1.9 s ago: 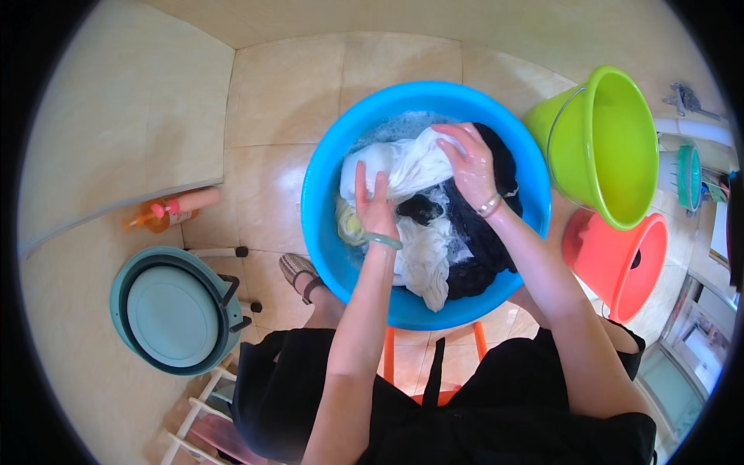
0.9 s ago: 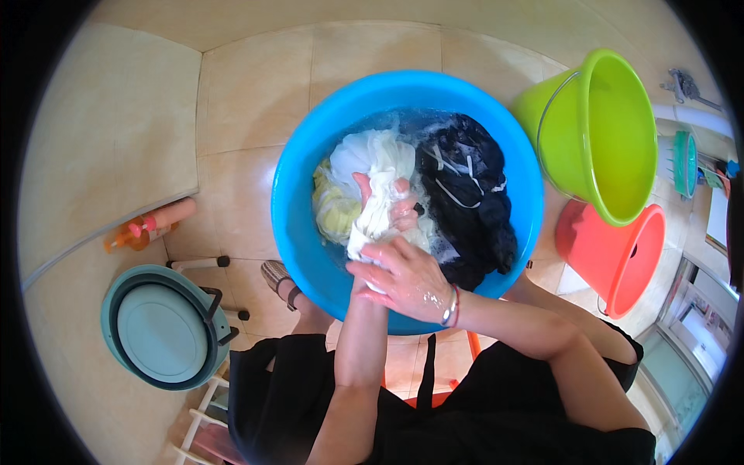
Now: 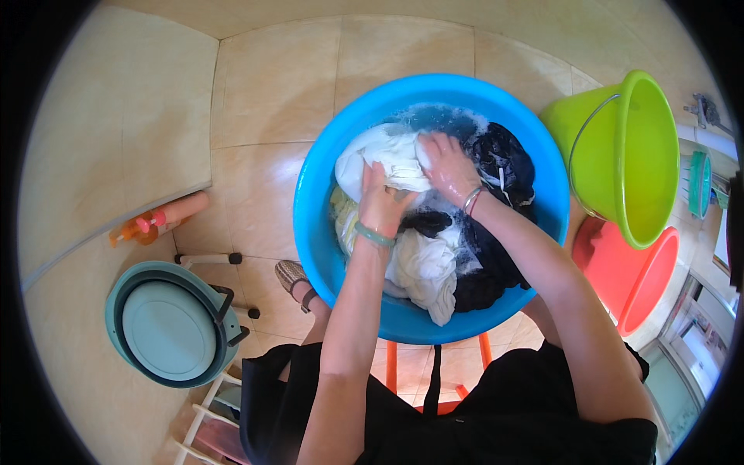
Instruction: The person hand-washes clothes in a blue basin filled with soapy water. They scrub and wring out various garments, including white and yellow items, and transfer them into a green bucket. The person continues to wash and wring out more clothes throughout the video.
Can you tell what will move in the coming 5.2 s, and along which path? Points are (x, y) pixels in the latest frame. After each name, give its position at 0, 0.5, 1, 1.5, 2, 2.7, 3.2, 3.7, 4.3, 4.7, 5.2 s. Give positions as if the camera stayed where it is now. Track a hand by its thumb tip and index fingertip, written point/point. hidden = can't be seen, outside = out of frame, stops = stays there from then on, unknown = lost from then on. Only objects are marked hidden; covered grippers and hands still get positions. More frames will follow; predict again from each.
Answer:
white and yellow garment: (381, 166) (394, 184) (406, 181) (391, 161) (400, 178) (401, 185) (383, 163) (405, 185) (423, 200) (425, 218) (410, 215)
left hand: (376, 162)/(386, 154) (383, 156)/(416, 154) (395, 181)/(416, 171) (386, 155)/(389, 147) (392, 150)/(402, 135) (393, 185)/(406, 186) (391, 155)/(379, 142) (385, 159)/(413, 149) (480, 246)/(486, 251) (465, 270)/(462, 262) (373, 184)/(369, 174)
right hand: (423, 157)/(428, 135) (396, 255)/(404, 248) (393, 225)/(409, 230) (429, 152)/(441, 135) (405, 235)/(411, 228) (420, 184)/(426, 187) (423, 154)/(434, 132) (391, 291)/(398, 282) (471, 211)/(468, 210) (428, 187)/(444, 149) (399, 168)/(403, 155)

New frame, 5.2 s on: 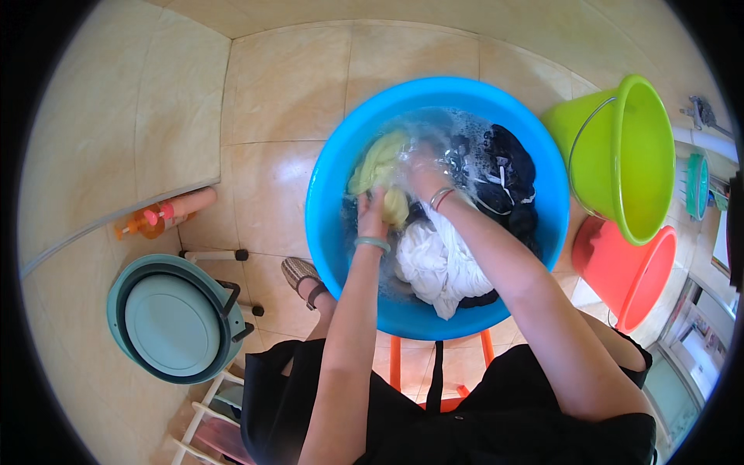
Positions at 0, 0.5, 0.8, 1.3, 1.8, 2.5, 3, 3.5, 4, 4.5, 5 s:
white and yellow garment: (409, 215) (430, 238) (421, 234) (403, 220) (398, 219) (416, 241) (418, 217) (395, 223) (416, 237) (420, 237) (448, 238)
left hand: (373, 185)/(369, 176) (396, 185)/(405, 164) (391, 200)/(407, 188) (353, 208)/(348, 200) (352, 190)/(370, 177) (381, 209)/(399, 198) (359, 209)/(372, 197) (376, 196)/(361, 187) (378, 188)/(387, 166) (374, 195)/(399, 196) (399, 211)/(413, 199)
right hand: (399, 169)/(402, 157) (397, 299)/(394, 277) (396, 253)/(411, 243) (399, 185)/(406, 153) (386, 212)/(383, 194) (384, 274)/(394, 262) (422, 169)/(426, 158) (394, 181)/(391, 163) (388, 300)/(381, 285) (383, 259)/(401, 252) (478, 189)/(475, 180)

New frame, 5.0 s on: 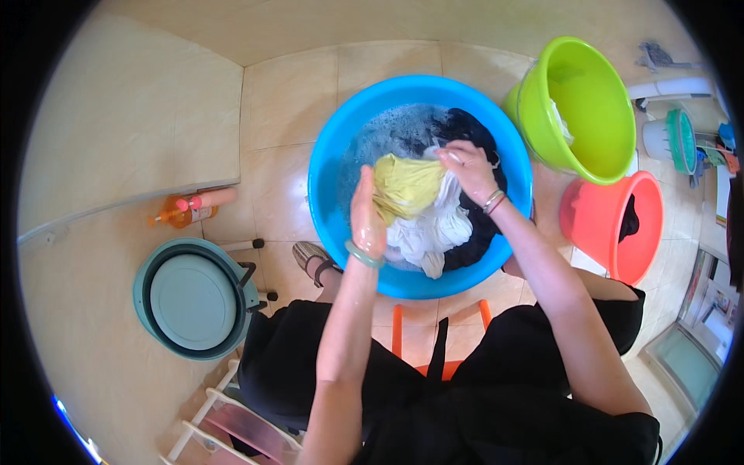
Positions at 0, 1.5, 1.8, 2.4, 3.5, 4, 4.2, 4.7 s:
white and yellow garment: (421, 195) (515, 291) (497, 158) (439, 225) (394, 210) (390, 199) (392, 199) (393, 181)
left hand: (374, 171)/(387, 165) (604, 249)/(498, 123) unknown
right hand: (442, 157)/(441, 152) (640, 275)/(673, 56) (464, 224)/(467, 163) (459, 226)/(457, 206) (385, 172)/(384, 157) (377, 245)/(372, 235) (364, 230)/(377, 221) (394, 142)/(398, 131)

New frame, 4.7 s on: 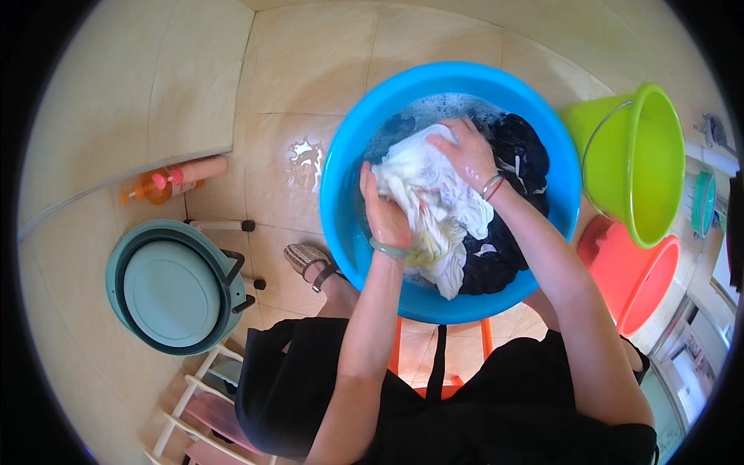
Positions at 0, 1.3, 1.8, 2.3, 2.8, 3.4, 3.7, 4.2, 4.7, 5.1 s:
white and yellow garment: (428, 186) (425, 209) (410, 195) (408, 199) (451, 217) (450, 197) (494, 228) (425, 169) (427, 165) (431, 148)
left hand: (378, 172)/(385, 158) (399, 172)/(418, 169) (402, 174)/(387, 159) (387, 167)/(389, 157) (408, 169)/(442, 166) (436, 205)/(407, 159) (544, 302)/(486, 146) (375, 210)/(357, 181) (425, 189)/(407, 149) (434, 180)/(403, 140)
right hand: (437, 139)/(442, 124) (416, 211)/(427, 216) (422, 182)/(412, 147) (413, 209)/(397, 204) (399, 253)/(411, 236) (491, 211)/(498, 163) (450, 258)/(480, 169) (455, 160)/(462, 133) (440, 167)/(427, 143) (439, 142)/(432, 123)

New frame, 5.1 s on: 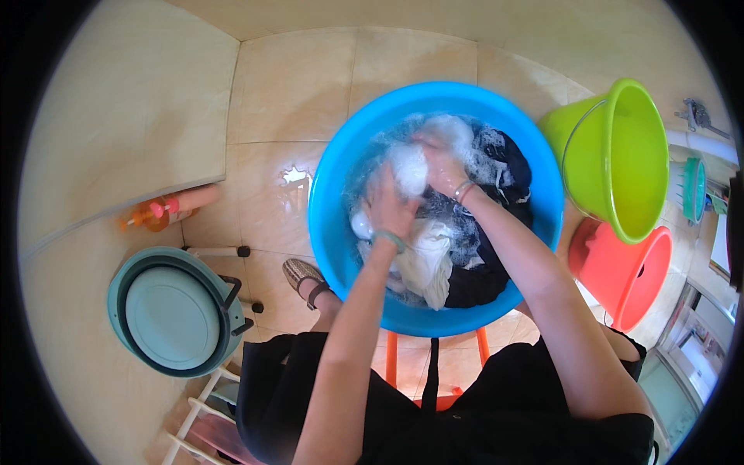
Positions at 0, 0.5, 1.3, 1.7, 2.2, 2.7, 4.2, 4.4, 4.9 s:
white and yellow garment: (410, 169) (448, 248) (473, 306) (479, 303) (485, 304) (473, 299) (491, 370) (499, 365) (479, 328)
left hand: (416, 199)/(383, 163) (386, 198)/(444, 180) (472, 297)/(505, 306) (485, 260)/(498, 257) (479, 275)/(444, 224) (466, 244)/(497, 239) (504, 343)/(519, 300) (547, 348)/(543, 300) (519, 310)/(503, 267)
right hand: (418, 162)/(411, 144) (453, 293)/(460, 277) (537, 222)/(489, 206) (491, 243)/(494, 215) (492, 229)/(481, 210) (483, 239)/(498, 178) (505, 318)/(472, 270) (485, 293)/(460, 273) (436, 254)/(453, 264)

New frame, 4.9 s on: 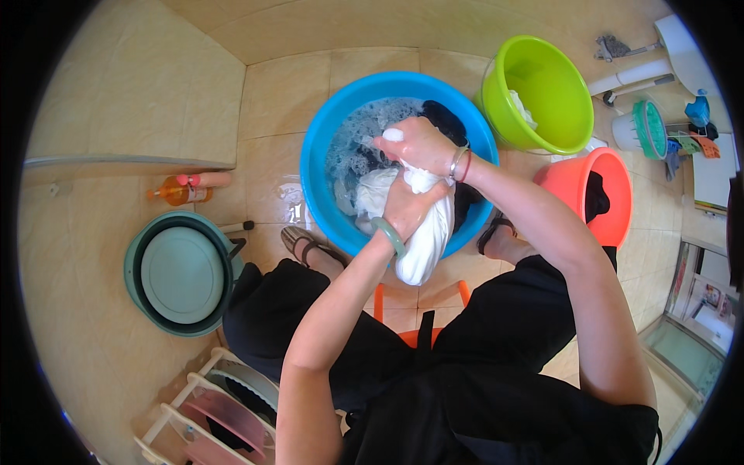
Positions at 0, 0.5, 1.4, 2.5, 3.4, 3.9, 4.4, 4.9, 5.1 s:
white and yellow garment: (424, 209) (401, 174) (463, 219) (422, 213) (455, 113) (526, 97) (535, 117) stops
white garment: (372, 195) (372, 195) (372, 195) (372, 195) (372, 195) (372, 195) (372, 195) (391, 191) (381, 184)
left hand: (448, 184)/(434, 164) (369, 136)/(396, 131) (464, 238)/(478, 191) (427, 219)/(454, 219) (490, 104)/(450, 71) (549, 81)/(530, 63) (498, 60)/(492, 55) (398, 219)/(376, 183) (389, 207)/(386, 176)
right hand: (375, 144)/(392, 157) (480, 157)/(436, 126) (381, 166)/(368, 171) (365, 164)/(374, 179) (500, 149)/(493, 129) (573, 122)/(557, 108) (561, 128)/(548, 120) (396, 163)/(390, 132) (408, 161)/(398, 131)

